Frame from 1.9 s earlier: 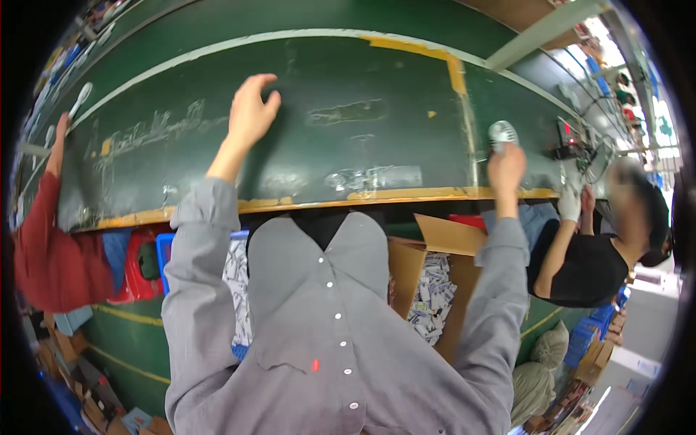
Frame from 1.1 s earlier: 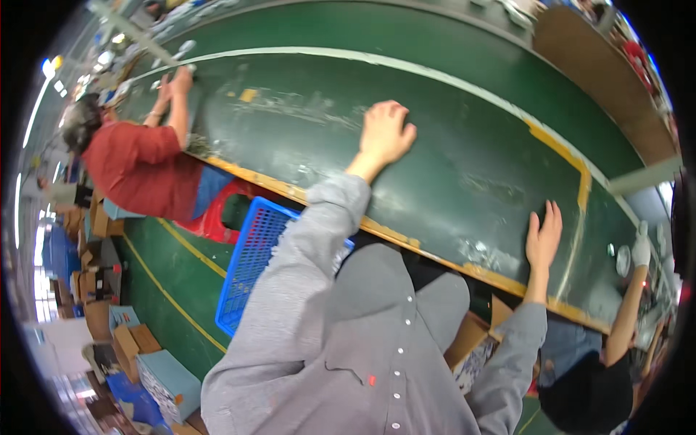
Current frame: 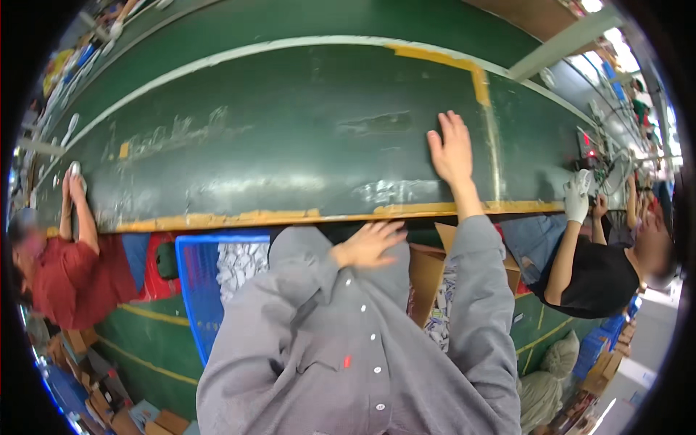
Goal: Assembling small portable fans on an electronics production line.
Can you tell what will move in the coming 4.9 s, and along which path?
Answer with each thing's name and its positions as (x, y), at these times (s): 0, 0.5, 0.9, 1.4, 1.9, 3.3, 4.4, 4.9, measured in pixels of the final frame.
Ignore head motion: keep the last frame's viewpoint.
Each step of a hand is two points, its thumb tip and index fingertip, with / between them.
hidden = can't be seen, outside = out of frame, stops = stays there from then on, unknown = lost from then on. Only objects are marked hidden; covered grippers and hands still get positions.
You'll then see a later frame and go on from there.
white portable fan: (75, 170) (75, 170) (75, 170) (186, 123) (278, 102) (422, 267) (401, 324) (192, 265)
left hand: (390, 248)/(398, 223) (353, 259)/(369, 236) (371, 251)/(377, 243) (206, 125)/(168, 120) (340, 122)/(299, 80) (398, 200)/(411, 172) (390, 236)/(392, 235) (357, 164)/(365, 156)

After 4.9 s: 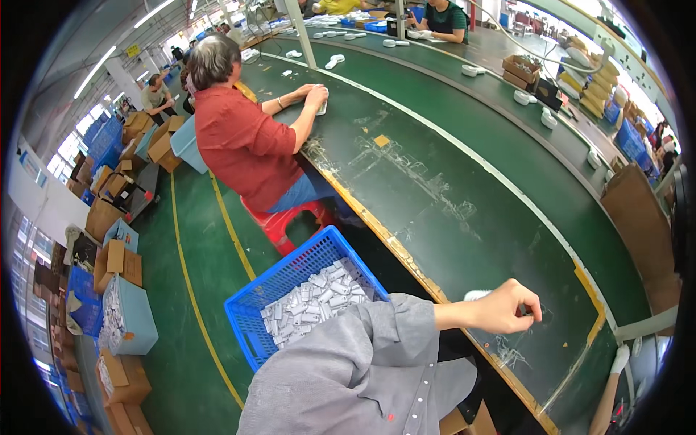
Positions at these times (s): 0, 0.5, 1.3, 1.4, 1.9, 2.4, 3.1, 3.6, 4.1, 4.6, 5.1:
white portable fan: (476, 296) (512, 375) (579, 372) (580, 368) (583, 378) stops
white portable fan: (322, 104) (322, 104) (322, 104) (462, 175) (483, 204) (499, 262) (494, 350) (527, 400) (513, 411) (493, 430) (488, 397)
left hand: (529, 319)/(535, 319) (533, 421)/(537, 423) (451, 187)/(438, 166) (433, 195)/(418, 174) (498, 234)/(496, 232) (511, 281)/(513, 276) (524, 332)/(528, 325) (529, 374)/(546, 370) (513, 392)/(524, 385) (507, 415)/(515, 416) outside/(483, 434)
right hand: outside (502, 399)/(534, 401) (581, 377)/(588, 384) (570, 361)/(582, 364) (522, 339)/(530, 330) (521, 332)/(528, 322) (528, 334)/(524, 337) (554, 366)/(541, 377) (530, 389)/(516, 403) (524, 418)/(507, 431) outside

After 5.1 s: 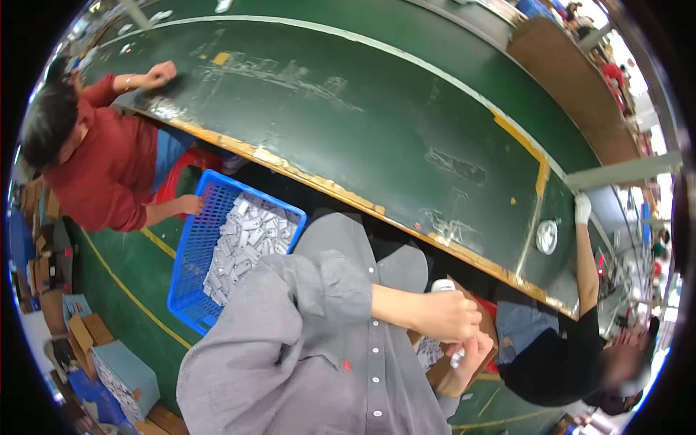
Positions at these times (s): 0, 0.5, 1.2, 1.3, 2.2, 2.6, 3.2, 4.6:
white portable fan: (444, 289) (458, 266) (506, 240) (512, 238) (567, 232) (567, 232) hidden hidden
left hand: (462, 335)/(460, 329) (458, 241)/(471, 236) (470, 189)/(477, 171) (461, 179)/(468, 160) (416, 135)/(415, 117) (420, 145)/(419, 122) (417, 229)/(415, 222) (407, 107)/(402, 83)
right hand: (476, 335)/(457, 343) (468, 346)/(459, 352) (490, 248)/(505, 246) (496, 246)/(510, 244) (510, 195)/(525, 187) (504, 192)/(517, 187) stops

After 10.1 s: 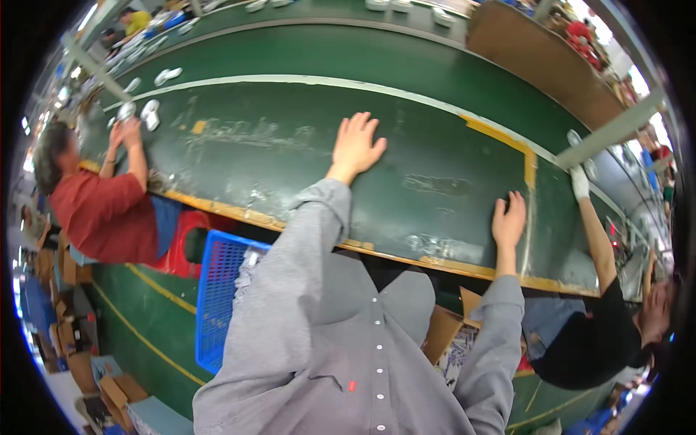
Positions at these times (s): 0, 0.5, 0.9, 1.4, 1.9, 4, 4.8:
left hand: (383, 140)/(374, 118) (378, 140)/(371, 119) (378, 138)/(371, 117) (373, 139)/(368, 119) (368, 133)/(363, 114) (387, 140)/(377, 118) (381, 141)/(373, 120)

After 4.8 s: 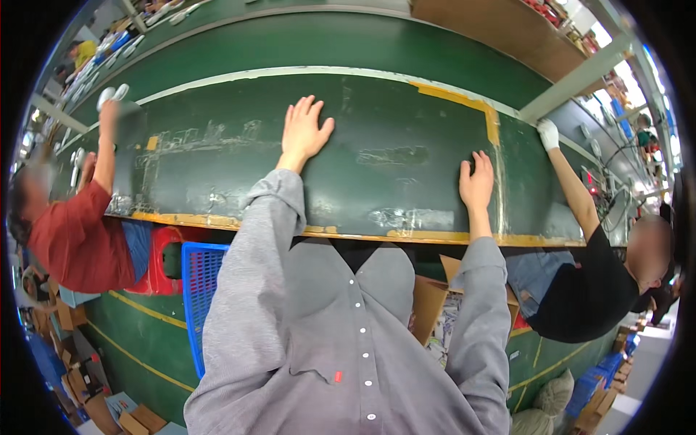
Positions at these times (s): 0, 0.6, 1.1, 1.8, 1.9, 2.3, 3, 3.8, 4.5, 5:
white portable fan: hidden hidden (98, 151) (98, 151) (98, 151) (98, 151) (98, 151) (279, 95) (494, 217) (431, 210)
left hand: (330, 120)/(319, 101) (326, 113)/(320, 101) (330, 116)/(317, 96) (329, 119)/(318, 99) (330, 119)/(318, 98) (328, 119)/(316, 98) (306, 110)/(290, 90) (282, 113)/(282, 114) (456, 244)/(444, 178) (433, 220)/(416, 193)
right hand: (465, 162)/(475, 152) (464, 156)/(475, 146) (460, 159)/(477, 148) (460, 161)/(477, 150) (460, 161)/(478, 149) (458, 159)/(476, 148) (465, 160)/(479, 150) (457, 160)/(467, 150) (447, 236)/(451, 228) (440, 231)/(422, 226)

